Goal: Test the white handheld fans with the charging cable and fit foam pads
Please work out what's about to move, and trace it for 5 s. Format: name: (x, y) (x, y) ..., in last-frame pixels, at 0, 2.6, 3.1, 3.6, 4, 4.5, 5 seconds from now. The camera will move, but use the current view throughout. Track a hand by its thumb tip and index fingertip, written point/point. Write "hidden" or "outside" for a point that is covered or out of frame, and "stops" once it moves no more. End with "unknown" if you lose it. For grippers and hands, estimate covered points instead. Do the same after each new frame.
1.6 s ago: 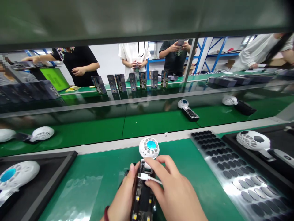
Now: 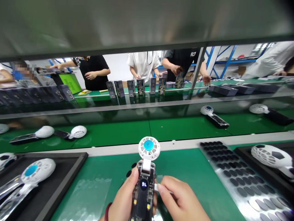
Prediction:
white charging cable: (157, 187) hidden (172, 191) (200, 161) (161, 192) (159, 194) (152, 213)
white handheld fan with black handle: (146, 177) (180, 122) stops
white handheld fan with black handle: (71, 133) (161, 186) (157, 185) (154, 185) (151, 184) (150, 184) (144, 185)
round black foam pad: hidden hidden hidden (187, 168) (151, 202) (150, 202) (147, 194)
left hand: (137, 168)/(154, 180) (147, 190)/(148, 162) unknown

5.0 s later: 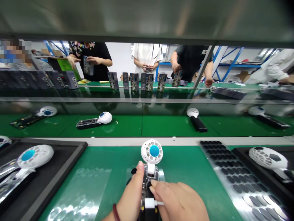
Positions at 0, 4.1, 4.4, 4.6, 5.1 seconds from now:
white charging cable: (154, 203) hidden (196, 186) (187, 174) (175, 172)
white handheld fan with black handle: (150, 176) (155, 109) stops
white handheld fan with black handle: (95, 121) (184, 176) (164, 157) (161, 164) (170, 168)
round black foam pad: hidden hidden (179, 172) (175, 170) (168, 175)
left hand: (145, 161)/(154, 178) (167, 192)/(168, 156) (165, 176)/(157, 156) (160, 165)/(156, 153) (173, 187)/(161, 161)

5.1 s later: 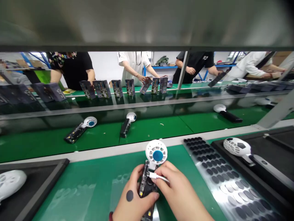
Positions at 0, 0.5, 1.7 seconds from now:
white charging cable: (157, 176) (154, 178) (147, 184)

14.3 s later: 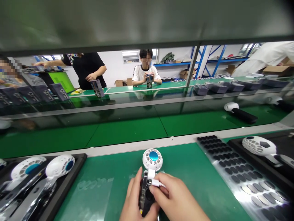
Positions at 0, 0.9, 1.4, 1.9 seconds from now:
white charging cable: (157, 184) (146, 185) (147, 185) (146, 193)

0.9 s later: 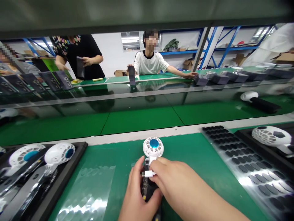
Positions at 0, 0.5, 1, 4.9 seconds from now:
white charging cable: (150, 174) (151, 174) (149, 181) (167, 203)
white handheld fan with black handle: (151, 168) (151, 168) (150, 169) (158, 114)
left hand: (155, 185)/(142, 159) (154, 183)/(143, 159) (154, 182)/(143, 159) (173, 206)/(182, 200)
right hand: (156, 176)/(153, 178) (155, 176)/(154, 179) (159, 178)/(153, 182) (171, 213)/(161, 213)

